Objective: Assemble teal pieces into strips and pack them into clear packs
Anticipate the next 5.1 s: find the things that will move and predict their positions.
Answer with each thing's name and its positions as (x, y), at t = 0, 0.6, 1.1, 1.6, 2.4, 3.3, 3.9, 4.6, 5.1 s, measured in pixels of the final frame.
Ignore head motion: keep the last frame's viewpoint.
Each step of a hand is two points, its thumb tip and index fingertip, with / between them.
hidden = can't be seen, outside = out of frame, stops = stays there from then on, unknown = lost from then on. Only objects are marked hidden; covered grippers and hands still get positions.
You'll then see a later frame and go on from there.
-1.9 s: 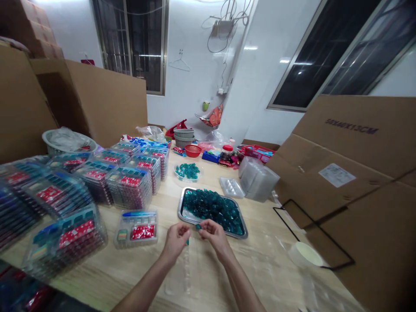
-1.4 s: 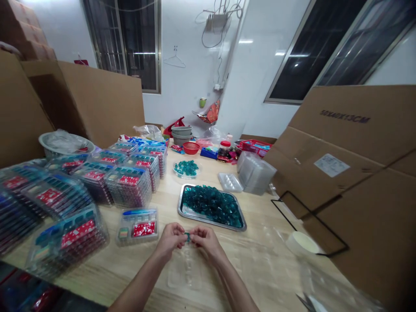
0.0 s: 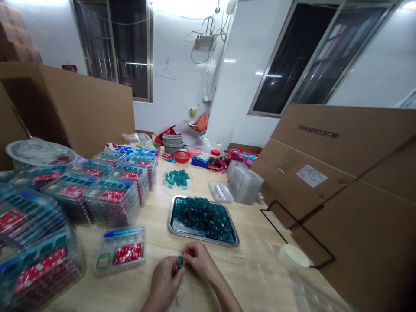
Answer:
teal plastic piece: hidden hidden hidden (190, 237) (202, 244) (201, 247) (178, 272) (175, 268) (175, 268)
left hand: (179, 269)/(182, 270) (178, 265)/(180, 263) (177, 265)/(180, 262) (177, 256)/(178, 255) (195, 238)/(191, 236) (198, 245)/(197, 238) (174, 272)/(177, 269) (173, 276)/(179, 277) (177, 267)/(179, 265)
right hand: (186, 257)/(183, 259) (191, 223)/(186, 224) (192, 224)/(188, 224) (190, 230)/(192, 234) (199, 237)/(202, 235) (196, 247)/(198, 244) (180, 270)/(181, 271) (193, 233)/(188, 226) (191, 237)/(190, 233)

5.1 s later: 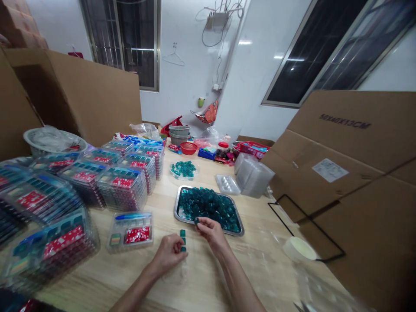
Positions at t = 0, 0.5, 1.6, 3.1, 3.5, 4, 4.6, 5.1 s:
teal plastic piece: (196, 221) (190, 243) (182, 256) (180, 259) stops
teal plastic piece: hidden hidden hidden (179, 235) (177, 247) (181, 255) (180, 269) (182, 272)
left hand: (183, 251)/(184, 249) (189, 247)/(188, 240) (179, 258)/(183, 260) (178, 241)/(179, 240) (183, 250)/(178, 247) (181, 256)/(180, 249) (177, 266)/(178, 266) (176, 244)/(177, 253)
right hand: (197, 224)/(196, 220) (190, 246)/(189, 237) (184, 255)/(184, 260) (183, 236)/(185, 237) (182, 257)/(183, 256) (185, 259)/(185, 259) (188, 268)/(186, 272) (193, 263)/(186, 266)

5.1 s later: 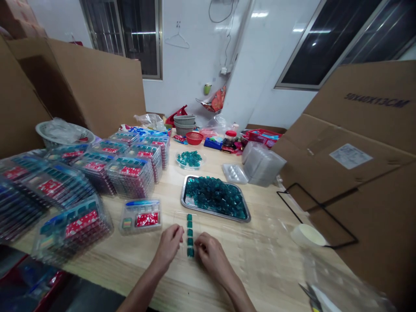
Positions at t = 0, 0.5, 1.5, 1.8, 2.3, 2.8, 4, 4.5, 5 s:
clear plastic blister tray: (187, 236) (193, 236) (142, 268) (139, 221) (141, 211) (138, 209) hidden hidden hidden
clear plastic blister tray: hidden hidden hidden hidden hidden hidden hidden (237, 260) (195, 251)
teal plastic piece: (190, 224) (181, 235) (158, 263) (154, 217) (150, 206) (149, 203) hidden hidden hidden
teal plastic piece: (190, 233) (179, 242) (149, 266) (145, 217) (143, 207) (142, 205) hidden hidden hidden
teal plastic piece: (190, 242) (176, 249) (139, 268) (135, 217) (136, 208) (134, 206) hidden hidden hidden
teal plastic piece: (190, 252) (174, 258) (128, 274) (127, 217) (128, 209) (126, 207) hidden hidden hidden
left hand: (184, 228)/(185, 236) (199, 236)/(197, 215) (125, 280)/(133, 266) (124, 217)/(125, 203) (129, 215)/(128, 203) (129, 214)/(126, 200) (151, 243)/(140, 223) (240, 280)/(237, 246) (193, 265)/(195, 240)
right hand: (200, 245)/(194, 248) (202, 223)/(195, 221) (171, 273)/(164, 262) (161, 212)/(163, 209) (157, 206)/(161, 206) (159, 204)/(164, 203) (174, 232)/(174, 230) (244, 238)/(241, 237) (209, 206)/(206, 205)

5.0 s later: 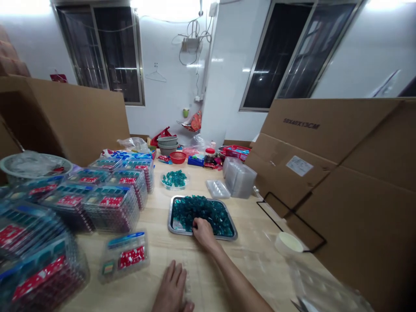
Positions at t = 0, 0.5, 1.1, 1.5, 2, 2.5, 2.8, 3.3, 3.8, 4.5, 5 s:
teal plastic piece: hidden hidden hidden hidden hidden hidden (185, 234) (183, 255) (184, 257) stops
left hand: (185, 306)/(186, 272) (185, 263)/(187, 263) (179, 271)/(183, 270) (180, 277)/(184, 276) (187, 279)/(187, 279) (185, 279)/(186, 280) (182, 267)/(183, 270) (184, 260)/(183, 254) (182, 260)/(184, 258) (180, 263)/(184, 256) (182, 261)/(184, 262)
right hand: (196, 228)/(193, 227) (190, 257)/(191, 252) (189, 260)/(187, 257) (195, 257)/(190, 260) (189, 252)/(187, 260) (191, 229)/(189, 228) (189, 235)/(191, 233) (187, 261)/(191, 258) (190, 259)/(187, 260) (191, 262)/(190, 260) (191, 256)/(188, 259)

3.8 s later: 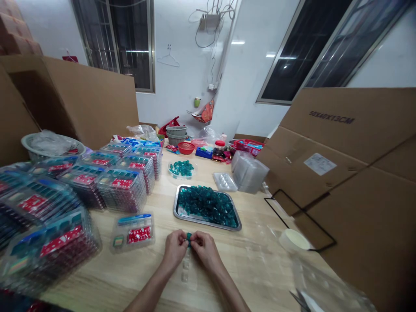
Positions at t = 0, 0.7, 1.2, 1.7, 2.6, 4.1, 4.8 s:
teal plastic piece: hidden hidden hidden hidden (211, 222) hidden (184, 244)
left hand: (185, 243)/(187, 241) (183, 245)/(187, 239) (186, 243)/(187, 245) (186, 246)/(188, 243) (183, 241)/(186, 237) (186, 250)/(188, 253) (181, 243)/(184, 244)
right hand: (193, 242)/(190, 243) (194, 245)/(193, 243) (195, 240)/(191, 242) (192, 245)/(186, 246) (211, 222)/(212, 223) (219, 225)/(214, 219) (207, 233)/(205, 233)

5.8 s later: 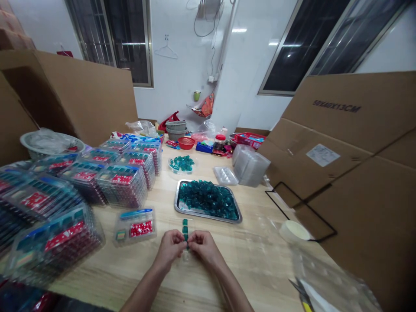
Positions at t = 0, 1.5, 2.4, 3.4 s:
teal plastic piece: hidden (205, 211) (189, 241) (185, 254)
left hand: (188, 243)/(185, 241) (184, 243)/(184, 246) (190, 245)/(185, 243) (180, 255)/(182, 254)
right hand: (190, 245)/(188, 243) (206, 211)/(206, 211) (187, 242)/(191, 244) (189, 251)/(186, 254)

